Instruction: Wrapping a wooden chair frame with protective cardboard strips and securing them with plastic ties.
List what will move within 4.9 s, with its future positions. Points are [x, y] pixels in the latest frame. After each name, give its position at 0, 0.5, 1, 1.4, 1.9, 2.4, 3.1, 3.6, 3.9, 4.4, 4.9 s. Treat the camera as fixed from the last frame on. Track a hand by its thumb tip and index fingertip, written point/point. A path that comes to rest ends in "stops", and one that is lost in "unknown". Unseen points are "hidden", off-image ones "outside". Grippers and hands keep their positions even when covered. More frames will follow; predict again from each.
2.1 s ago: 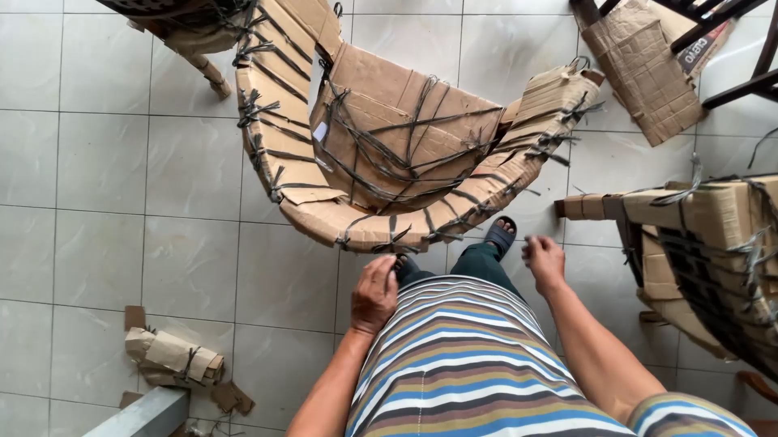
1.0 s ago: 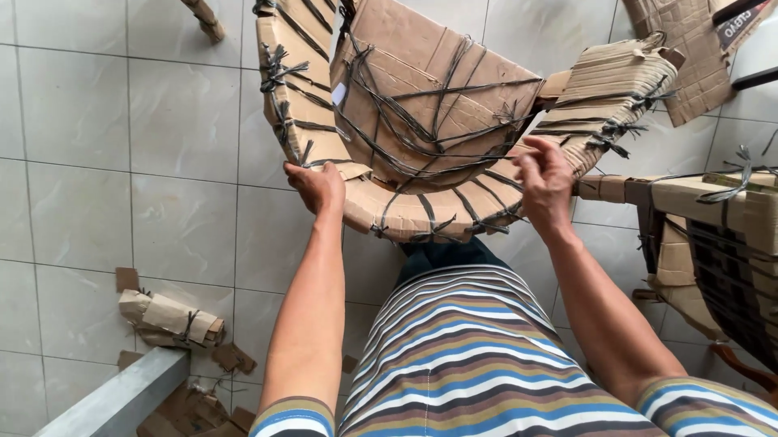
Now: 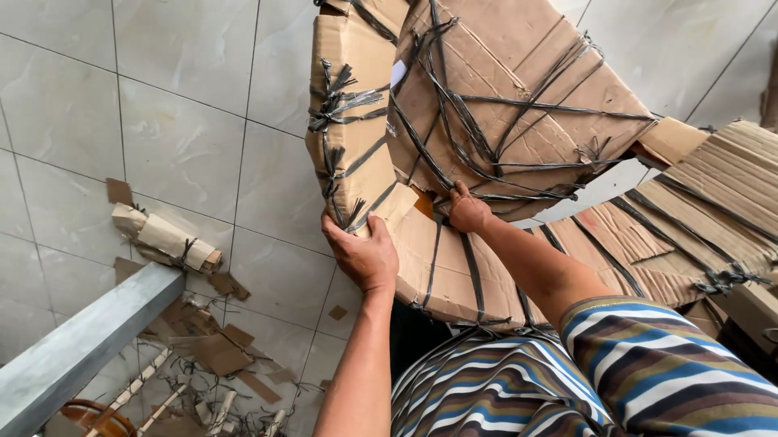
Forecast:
dark gray plastic tie: [459, 192] [465, 193] [455, 264] [360, 307] [397, 300] [441, 300] [452, 314] [424, 308] [417, 304] [400, 316] [391, 282]
left hand: [370, 218]/[328, 213] [370, 218]/[324, 209] [367, 236]/[317, 212] [358, 281]/[373, 290] [302, 213]/[317, 237] [263, 186]/[279, 212] [351, 272]/[360, 266] [318, 253]/[329, 251] [308, 255]/[314, 262] [293, 290]/[300, 283] [303, 310]/[314, 301]
right hand: [449, 209]/[447, 191] [460, 189]/[456, 180] [453, 278]/[466, 250] [347, 334]/[343, 317] [455, 327]/[455, 324] [571, 341]/[572, 346] [548, 332]/[588, 312] [410, 311]/[407, 305] [409, 312]/[407, 307] [396, 315]/[394, 313] [383, 292]/[380, 290]

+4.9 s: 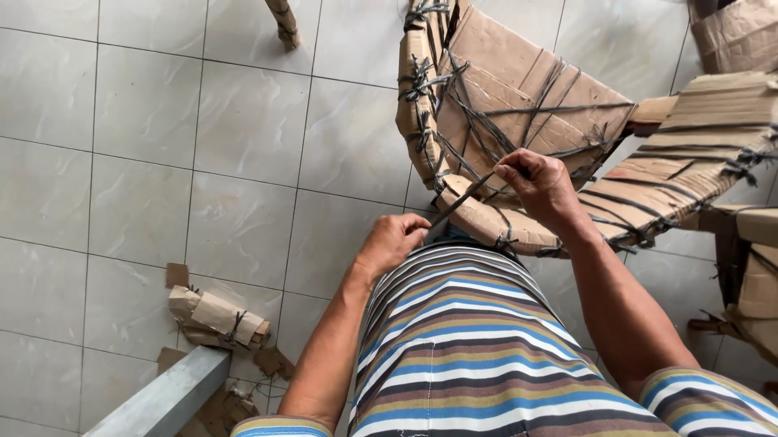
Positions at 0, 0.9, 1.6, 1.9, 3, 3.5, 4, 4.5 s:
dark gray plastic tie: [501, 169] [577, 140] [533, 195] [550, 213] [493, 133] [458, 148] [452, 152] [449, 145]
left hand: [423, 233]/[431, 225] [413, 204]/[417, 205] [427, 181]/[426, 183] [433, 176]/[432, 179] [395, 150]/[404, 146] [457, 166]/[451, 145] [456, 151]/[456, 147] [440, 147]/[441, 148]
right hand: [500, 169]/[497, 169] [569, 143]/[566, 145] [452, 160]/[449, 163] [447, 163]/[444, 167] [531, 134]/[533, 145] [461, 150]/[464, 149] [454, 154]/[457, 153] [456, 141]/[454, 143]

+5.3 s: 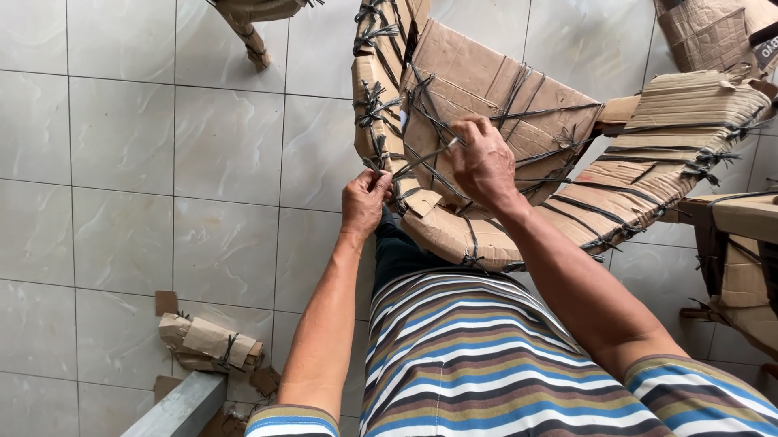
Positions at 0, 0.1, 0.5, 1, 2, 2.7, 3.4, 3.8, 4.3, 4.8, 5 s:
dark gray plastic tie: [411, 165] [404, 167] [384, 175] [380, 188] [393, 185] [405, 179] [391, 179] [390, 179] [387, 178] [384, 179] [388, 185]
left hand: [391, 174]/[390, 176] [389, 173]/[389, 176] [375, 168]/[381, 183] [362, 164]/[367, 169] [375, 192]/[377, 200] [389, 170]/[393, 176] [395, 181]/[395, 184] [386, 173]/[388, 177] [383, 187]/[369, 163] [379, 191]/[370, 166] [380, 187]/[375, 178]
right hand: [455, 147]/[453, 129] [438, 154]/[424, 121] [390, 183]/[390, 161] [382, 195]/[388, 196] [405, 174]/[404, 173] [438, 179]/[437, 180] [391, 176]/[381, 171] [400, 177]/[391, 174] [385, 181]/[385, 175] [389, 185]/[389, 182] [387, 187]/[390, 187]

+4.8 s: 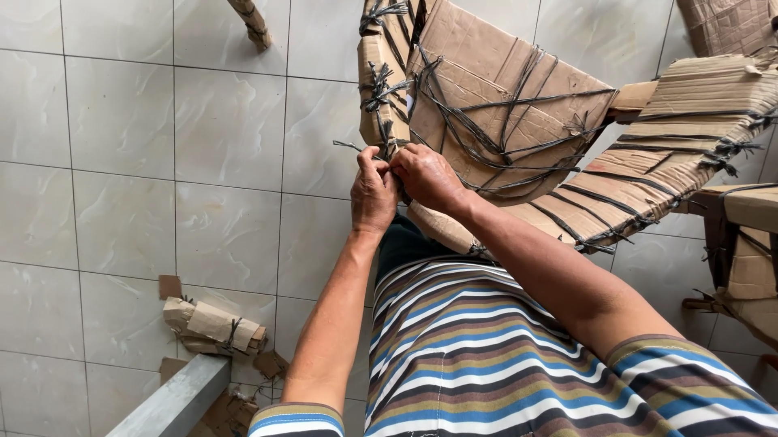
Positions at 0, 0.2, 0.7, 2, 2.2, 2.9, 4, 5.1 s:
dark gray plastic tie: [390, 165] [394, 171] [397, 175] [412, 167] stops
left hand: [387, 177]/[377, 151] [387, 173]/[382, 164] [398, 176]/[393, 171] [419, 181]/[381, 173] [418, 179]/[382, 173] [421, 179]/[391, 180] stops
right hand: [397, 171]/[397, 168] [394, 173]/[398, 173] [394, 167]/[396, 175] [579, 209]/[584, 200] [574, 210]/[581, 207] [584, 208]/[587, 209] stops

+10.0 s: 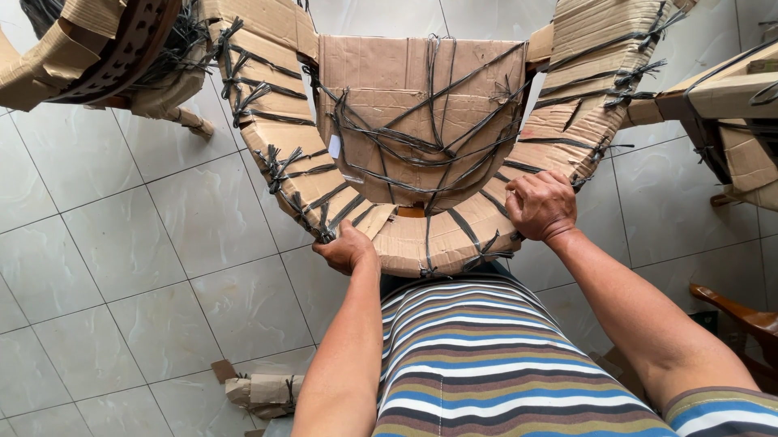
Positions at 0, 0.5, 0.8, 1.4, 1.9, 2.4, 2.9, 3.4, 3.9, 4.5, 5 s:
dark gray plastic tie: [427, 189] [427, 189] [427, 189] [427, 189] [427, 189] [427, 189] [427, 189] [426, 189] [433, 191] [415, 153] [487, 229]
left hand: [348, 226]/[325, 237] [346, 225]/[326, 236] [346, 224]/[326, 237] [346, 224]/[325, 236] [345, 227]/[323, 237] [341, 225]/[321, 234] [342, 224]/[321, 234] [337, 220]/[315, 234] [339, 217]/[317, 232] [339, 223]/[319, 233] [366, 260]/[315, 243]
right hand: [511, 193]/[512, 190] [510, 194]/[512, 190] [509, 195]/[512, 191] [509, 192]/[512, 190] [509, 190]/[511, 189] [509, 190]/[508, 188] [507, 192]/[502, 189] [430, 192]/[422, 187] [434, 195]/[431, 191] [426, 163]/[413, 149] [499, 237]/[493, 218]

